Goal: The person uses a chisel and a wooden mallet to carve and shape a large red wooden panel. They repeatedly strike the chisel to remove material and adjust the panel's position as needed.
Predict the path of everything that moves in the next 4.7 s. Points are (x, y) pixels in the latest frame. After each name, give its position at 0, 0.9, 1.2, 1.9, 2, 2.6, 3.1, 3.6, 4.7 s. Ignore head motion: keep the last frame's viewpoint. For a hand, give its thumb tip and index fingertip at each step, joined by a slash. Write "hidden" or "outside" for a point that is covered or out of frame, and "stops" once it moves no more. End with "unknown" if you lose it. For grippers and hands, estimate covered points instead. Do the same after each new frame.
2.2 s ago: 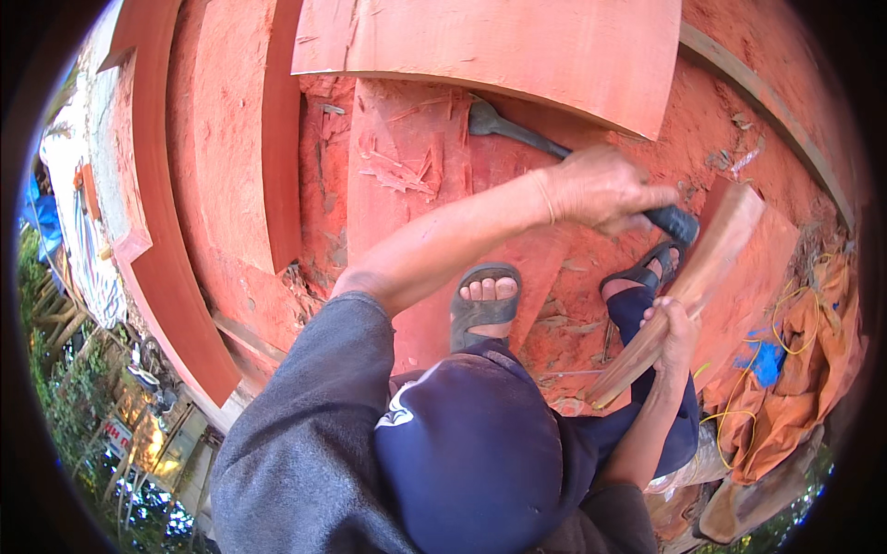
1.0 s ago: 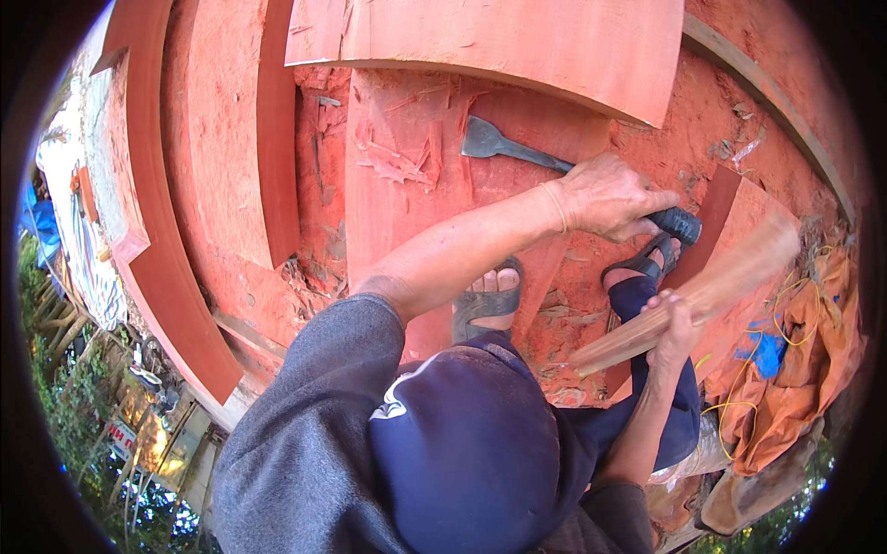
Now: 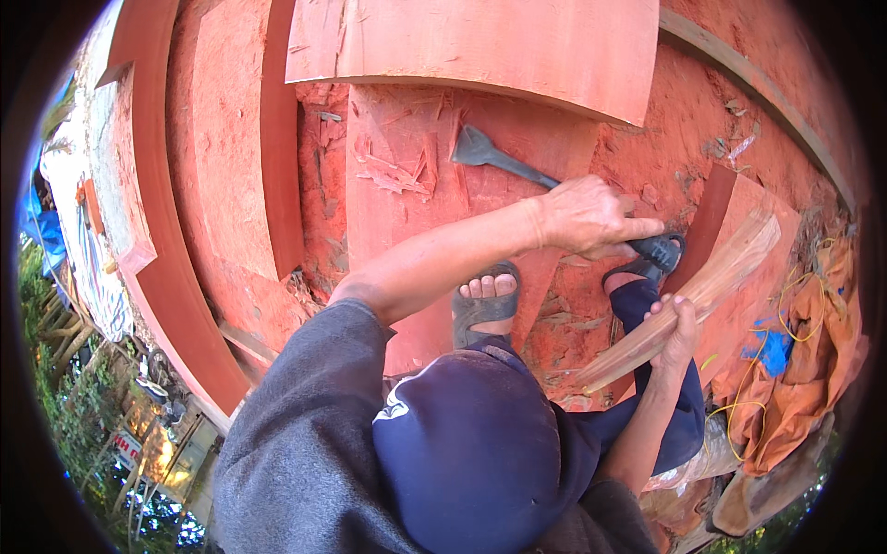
metal chisel with black handle: (554, 184) (559, 147) (553, 145) (561, 174) (551, 158) (529, 140) (555, 220) (285, 130) (191, 243)
wooden stick mallet: (687, 307) (678, 282) (678, 280) (699, 303) (700, 302) (677, 276) (698, 255) (682, 296) (643, 279)
left hand: (628, 245)/(657, 219) (643, 204)/(662, 176) (637, 201)/(655, 171) (640, 242)/(670, 209) (636, 224)/(665, 192) (623, 188)/(635, 154) (636, 294)/(630, 272) (268, 112)/(297, 113) (204, 210)/(203, 224)
right hand: (679, 295)/(671, 295) (657, 290)/(661, 287) (651, 292)/(656, 285) (692, 296)/(683, 295) (695, 294)/(686, 294) (650, 288)/(655, 279) (665, 290)/(663, 277) (664, 295)/(662, 293) (626, 274)/(633, 271)

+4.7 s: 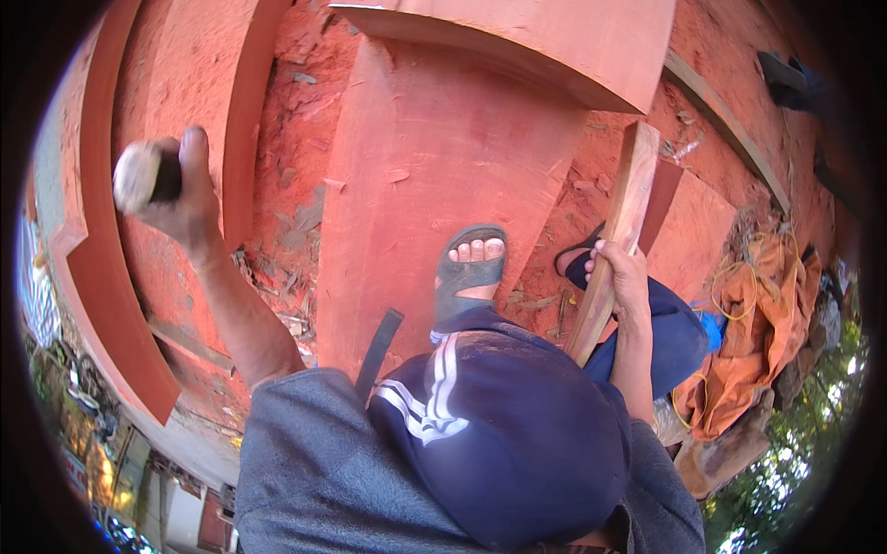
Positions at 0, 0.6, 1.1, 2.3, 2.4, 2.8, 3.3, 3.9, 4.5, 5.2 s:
metal chisel with black handle: (161, 175) (405, 127) (294, 161) (308, 176) (248, 186) (454, 208) (552, 197) (550, 155) (541, 159) (549, 158)
wooden stick mallet: (614, 247) (621, 260) (611, 258) (605, 257) (605, 255) (617, 264) (615, 284) (633, 262) stops
left hand: (186, 133)/(181, 151) (354, 97)/(388, 108) (190, 135)/(233, 137) (345, 191)/(369, 147) (304, 179)/(306, 147) (495, 211)/(500, 200) (609, 243)/(612, 226) (609, 196)/(611, 183) (595, 199)/(605, 184) (602, 199)/(608, 188)
right hand: (601, 241)/(603, 240) (605, 250)/(608, 247) (597, 246)/(600, 247) (592, 249)/(593, 245) (591, 251)/(592, 247) (605, 254)/(604, 253) (609, 271)/(602, 273) (627, 250)/(620, 248) (615, 267)/(613, 263) (615, 269)/(614, 264)

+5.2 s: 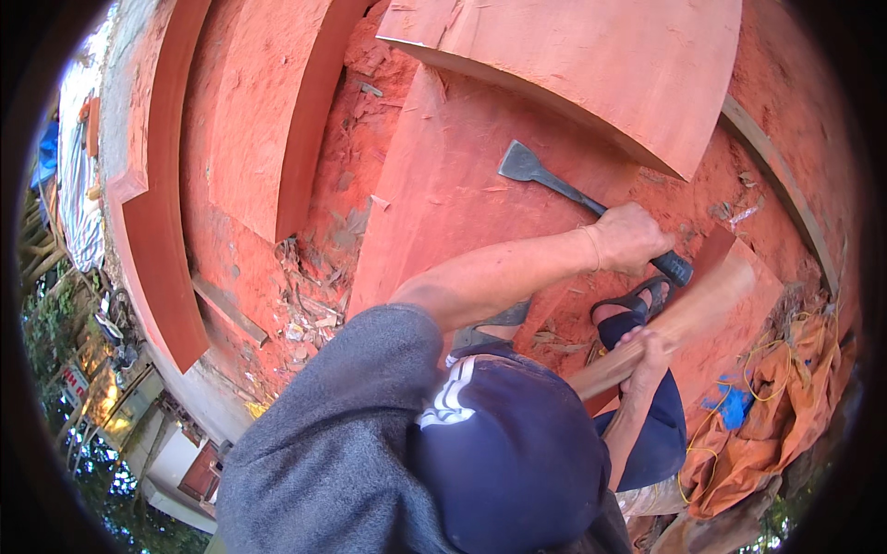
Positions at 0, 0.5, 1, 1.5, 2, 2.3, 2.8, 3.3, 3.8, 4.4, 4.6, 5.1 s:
metal chisel with black handle: (596, 208) (600, 200) (597, 186) (605, 178) (600, 169) (596, 171) (601, 181) (596, 168) (593, 166) (593, 178) (596, 172) (590, 169)
wooden stick mallet: (665, 332) (672, 341) (667, 333) (678, 336) (668, 313) (666, 325) (677, 349) (665, 320) (666, 328) (680, 344) (677, 322) (673, 321)
left hand: (642, 259)/(650, 248) (645, 256)/(654, 247) (645, 237)/(655, 229) (654, 228)/(666, 222) (650, 223)/(657, 214) (641, 221)/(647, 214) (647, 237)/(658, 229) (645, 225)/(651, 214) (639, 218)/(646, 205) (644, 231)/(651, 222) (645, 223)/(654, 214) (640, 219)/(645, 205)
right hand: (643, 333)/(643, 326) (682, 330)/(671, 323) (660, 319)/(658, 316) (685, 326)/(678, 321) (652, 312)/(653, 310) (651, 314)/(653, 312) (676, 333)/(669, 332) (648, 321)/(649, 320) (655, 324)/(655, 316) (681, 330)/(673, 327) (659, 317)/(660, 314) (661, 314)/(660, 314)

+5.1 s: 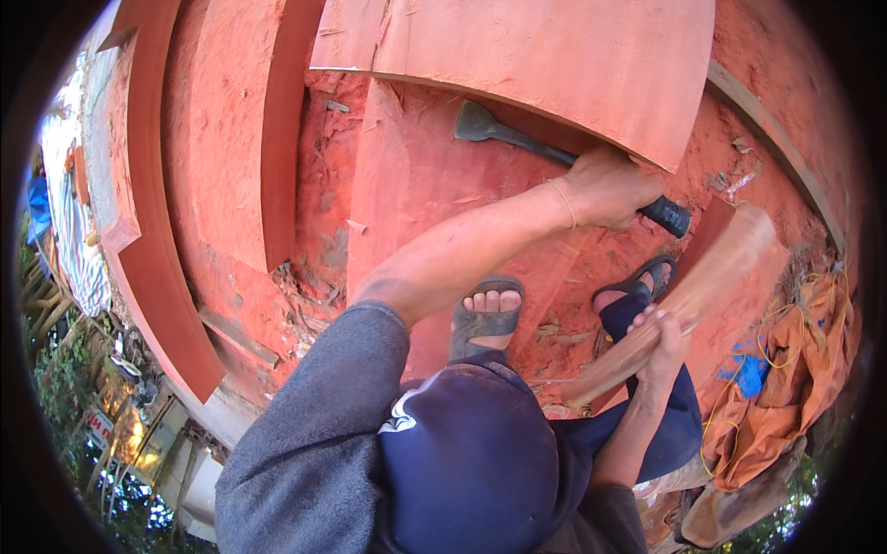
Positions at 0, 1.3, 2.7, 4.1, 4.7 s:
metal chisel with black handle: (570, 161) (577, 176) (574, 189) (582, 207) (578, 182)
left hand: (629, 209)/(633, 193) (634, 229)/(638, 217) (631, 229)/(638, 220) (645, 269)/(646, 252) (633, 229)/(641, 222)
right hand: (660, 306)/(660, 305) (656, 320)/(651, 318) (656, 322)/(655, 318) (680, 314)/(674, 306) (645, 299)/(649, 295)

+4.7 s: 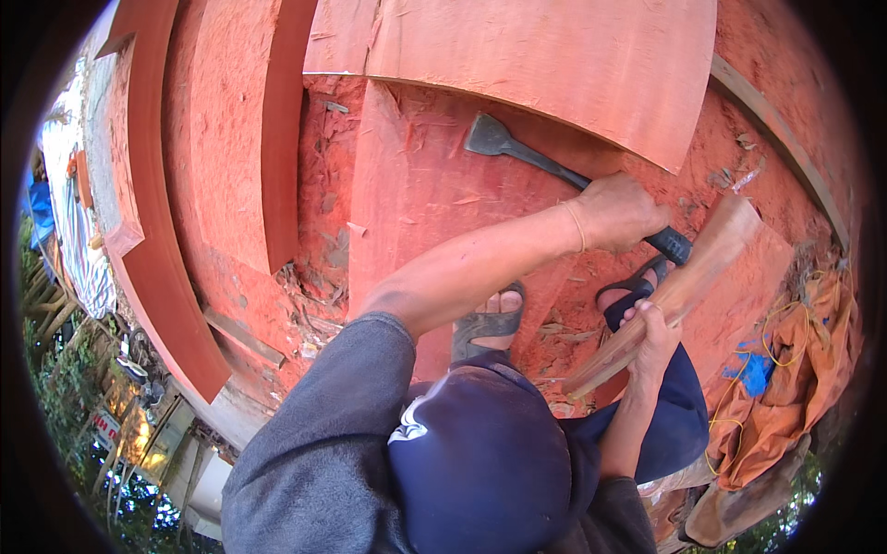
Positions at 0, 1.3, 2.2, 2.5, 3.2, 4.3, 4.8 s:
metal chisel with black handle: (579, 181) (565, 165) (539, 152) (562, 175) (555, 153) (534, 149) (483, 157)
wooden stick mallet: (669, 302) (673, 319) (657, 306) (677, 324) (672, 317) (646, 309) (657, 312)
left hand: (635, 229)/(644, 221) (623, 216)/(629, 203) (602, 196)/(609, 184) (618, 229)/(624, 218) (621, 210)/(624, 193) (602, 196)/(606, 180) (541, 196)/(550, 175)
right hand: (648, 300)/(652, 295) (669, 309)/(663, 306) (634, 309)/(636, 304) (679, 310)/(670, 307) (669, 305)/(660, 302) (625, 313)/(628, 306) (640, 307)/(642, 298)

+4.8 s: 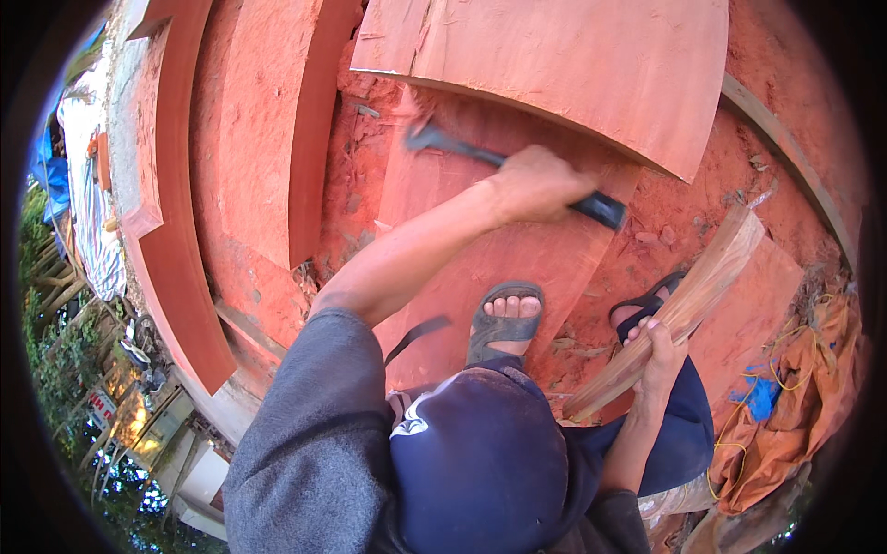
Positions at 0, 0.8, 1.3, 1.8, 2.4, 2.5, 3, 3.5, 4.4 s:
metal chisel with black handle: (510, 166) (568, 174) (568, 160) (559, 161) (538, 152) (538, 160) (554, 163) (546, 167) (558, 166)
wooden stick mallet: (669, 324) (675, 341) (672, 335) (653, 321) (653, 313) (661, 323) (653, 305) (661, 318) (670, 331)
left hand: (563, 206)/(573, 187) (626, 226)/(633, 214) (630, 210)/(636, 197) (618, 208)/(620, 195) (602, 200)/(603, 185) (597, 212)/(600, 199) (620, 215)/(618, 200) (605, 220)/(608, 206) (622, 221)/(625, 206)
right hand: (653, 318)/(656, 311) (678, 327)/(670, 324) (655, 319)/(661, 314) (631, 326)/(636, 320) (627, 330)/(635, 317) (638, 330)/(646, 320) (619, 321)/(634, 309) (638, 321)/(641, 309) (662, 323)/(662, 317)

